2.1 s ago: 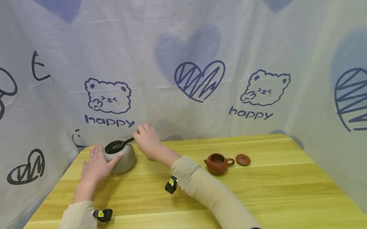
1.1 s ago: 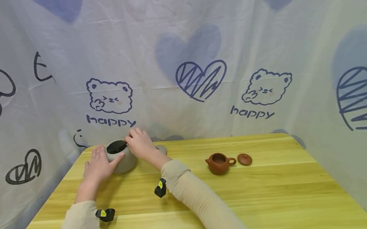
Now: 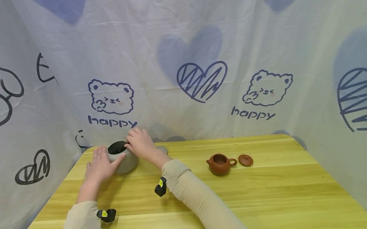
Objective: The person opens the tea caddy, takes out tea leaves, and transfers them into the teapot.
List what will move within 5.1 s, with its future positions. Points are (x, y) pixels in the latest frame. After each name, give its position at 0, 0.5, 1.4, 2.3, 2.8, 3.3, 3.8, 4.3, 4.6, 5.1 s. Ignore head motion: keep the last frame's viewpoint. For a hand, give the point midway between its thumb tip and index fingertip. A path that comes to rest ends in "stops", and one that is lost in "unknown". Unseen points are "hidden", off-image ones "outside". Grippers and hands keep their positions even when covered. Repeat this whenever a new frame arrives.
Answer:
dark tea scoop: (126, 145) (126, 144) (128, 143) (131, 142) (134, 139) (145, 135) (159, 135) (179, 135) (194, 136) (220, 141)
scoopful of tea leaves: hidden hidden (117, 147) (119, 146) (121, 144) (130, 138) (143, 137) (162, 136) (177, 138) (203, 142)
right hand: (129, 143) (129, 143) (136, 137) (143, 136) (146, 133) (156, 130) (170, 130) (190, 130) (204, 132) (229, 138)

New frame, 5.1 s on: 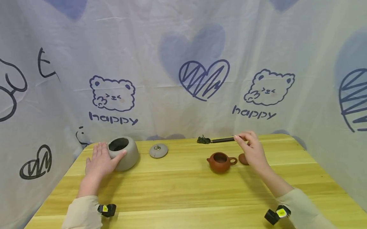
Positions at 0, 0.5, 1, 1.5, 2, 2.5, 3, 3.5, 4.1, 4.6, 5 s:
dark tea scoop: (221, 140) (238, 149) (239, 153) (237, 153) (238, 153) (238, 152) (228, 146) (208, 143) (182, 139) (160, 137) (144, 133)
scoopful of tea leaves: (204, 140) (220, 149) (223, 155) (221, 156) hidden hidden hidden hidden hidden hidden hidden
right hand: (230, 136) (246, 145) (247, 148) (244, 150) (246, 152) (246, 149) (238, 144) (218, 140) (191, 137) (170, 134) (154, 130)

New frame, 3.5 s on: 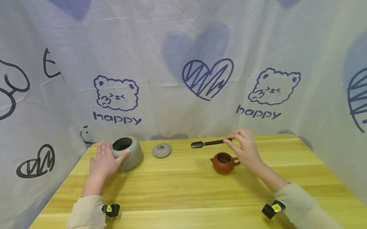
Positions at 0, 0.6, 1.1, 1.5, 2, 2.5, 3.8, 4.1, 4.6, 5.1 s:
dark tea scoop: (212, 143) (185, 139) (163, 136) (147, 132) (135, 137) (129, 141) (131, 143) (133, 140) (136, 139) (137, 138)
right hand: (222, 140) (195, 137) (173, 134) (157, 129) (143, 133) (134, 136) (137, 137) (141, 135) (146, 135) (147, 134)

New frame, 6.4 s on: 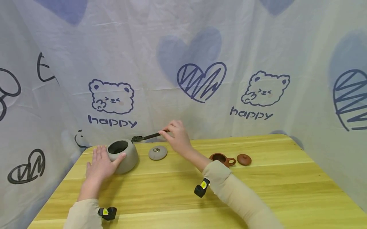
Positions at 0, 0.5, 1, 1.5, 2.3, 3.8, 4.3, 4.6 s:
dark tea scoop: (150, 136) (164, 138) (185, 139) (208, 144) (238, 151) (236, 157) (240, 153) (252, 150)
scoopful of tea leaves: (136, 139) (150, 140) (169, 141) (191, 144) (221, 149) hidden hidden hidden
right hand: (161, 133) (175, 134) (195, 136) (217, 141) (246, 148) (242, 157) (248, 154) (259, 154)

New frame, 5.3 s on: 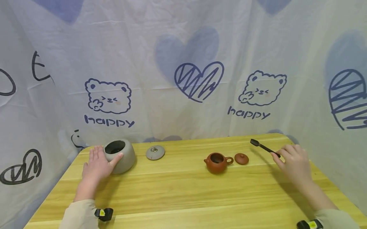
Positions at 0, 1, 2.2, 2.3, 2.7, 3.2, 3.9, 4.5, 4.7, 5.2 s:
dark tea scoop: (265, 148) (265, 154) (270, 158) stops
right hand: (269, 152) (270, 159) (272, 152) (272, 150) (271, 141) (262, 134) (252, 135) (244, 143) (241, 146) (238, 151)

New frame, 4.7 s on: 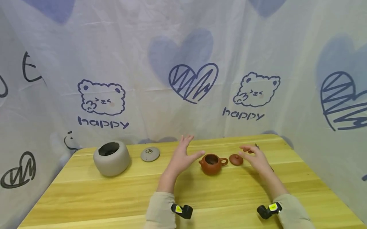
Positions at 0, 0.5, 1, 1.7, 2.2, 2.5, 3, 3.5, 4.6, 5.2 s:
red clay teapot lid: (236, 160) (236, 160) (236, 159) (237, 159) (237, 154) (234, 152) (224, 152) (217, 155) (211, 159) (211, 159)
left hand: (197, 141) (203, 149) (206, 155) unknown
right hand: (236, 147) (233, 152) (233, 154) (234, 153) (234, 149) (231, 147) (222, 148) (214, 150) (209, 153) (209, 154)

